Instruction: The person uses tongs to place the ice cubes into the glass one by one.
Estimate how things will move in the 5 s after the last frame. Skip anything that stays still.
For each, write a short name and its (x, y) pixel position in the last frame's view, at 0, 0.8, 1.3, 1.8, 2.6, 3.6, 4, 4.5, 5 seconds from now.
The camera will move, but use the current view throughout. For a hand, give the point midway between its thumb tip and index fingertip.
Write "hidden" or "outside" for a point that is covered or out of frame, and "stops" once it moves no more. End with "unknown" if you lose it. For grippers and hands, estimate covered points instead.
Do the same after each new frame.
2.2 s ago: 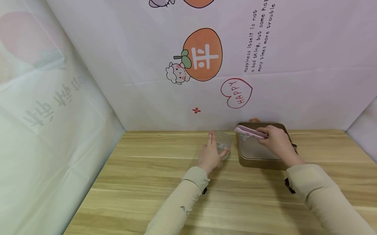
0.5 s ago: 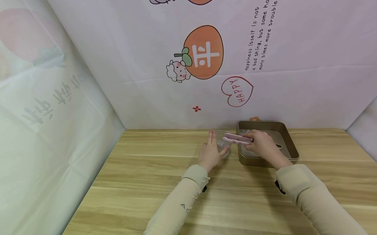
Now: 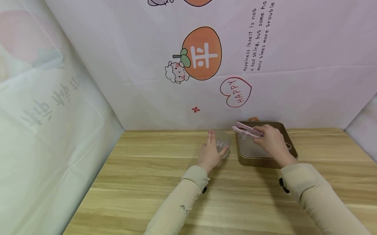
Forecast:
pink tongs: (249, 131) (254, 144) (252, 143) (252, 142) (257, 141) (250, 131) (238, 137) (237, 140) (237, 140)
clear ice cube: hidden hidden hidden (242, 139) (245, 137) (236, 127) (223, 134) (223, 138) hidden
right hand: (257, 134) (261, 146) (258, 144) (257, 144) (264, 143) (259, 135) (247, 140) stops

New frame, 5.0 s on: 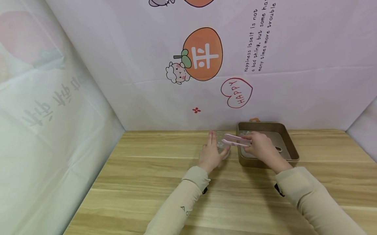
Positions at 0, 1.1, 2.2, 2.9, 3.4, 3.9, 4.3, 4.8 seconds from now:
pink tongs: (238, 140) (258, 135) (253, 142) (253, 142) (253, 142) (255, 142) (261, 139) (265, 134)
clear ice cube: hidden hidden hidden hidden (243, 139) (245, 138) (249, 135) (252, 131)
right hand: (247, 142) (265, 139) (261, 144) (261, 145) (261, 145) (263, 145) (269, 142) (273, 138)

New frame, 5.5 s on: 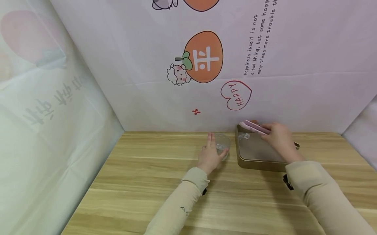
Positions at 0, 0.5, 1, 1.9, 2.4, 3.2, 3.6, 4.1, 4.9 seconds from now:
pink tongs: (256, 128) (249, 128) (241, 134) (237, 142) (236, 142) (235, 141) (238, 136) (251, 131) (258, 140)
clear ice cube: (242, 123) (234, 124) (227, 130) (223, 140) (222, 140) hidden hidden hidden hidden
right hand: (264, 132) (257, 132) (251, 136) (245, 144) (244, 144) (244, 143) (247, 139) (260, 134) (265, 143)

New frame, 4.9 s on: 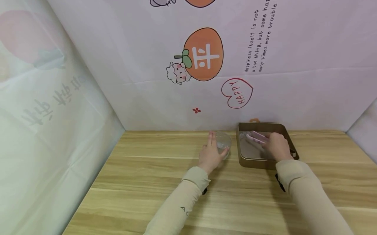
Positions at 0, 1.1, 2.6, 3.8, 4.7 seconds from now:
pink tongs: (259, 138) (255, 141) (262, 137) (257, 130) (237, 137)
clear ice cube: hidden (245, 137) (251, 133) (242, 124) (223, 134)
right hand: (267, 141) (264, 142) (271, 141) (265, 134) (247, 140)

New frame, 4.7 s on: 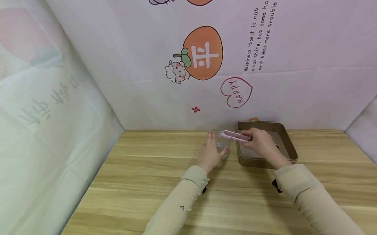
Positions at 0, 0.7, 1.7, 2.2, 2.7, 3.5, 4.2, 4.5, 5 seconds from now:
pink tongs: (236, 136) (236, 140) (236, 140) (248, 130) (253, 134) (254, 137) (251, 136) stops
clear ice cube: (222, 133) (222, 137) (220, 144) stops
right hand: (246, 139) (246, 142) (246, 142) (256, 134) (262, 137) (261, 139) (259, 139) stops

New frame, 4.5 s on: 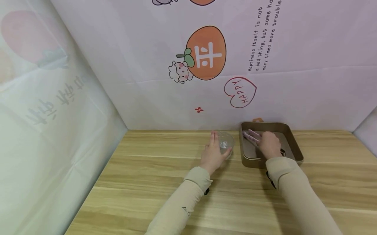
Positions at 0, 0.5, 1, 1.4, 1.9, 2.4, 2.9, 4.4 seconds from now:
pink tongs: (254, 138) (254, 138) (256, 137) (261, 135) (262, 133) (259, 132) (254, 134) (240, 143)
clear ice cube: (245, 134) (245, 134) (247, 133) (251, 131) (251, 128) (246, 127) (239, 129) (226, 140)
right hand: (262, 140) (262, 140) (265, 140) (268, 137) (270, 137) (268, 138) (263, 139) (249, 146)

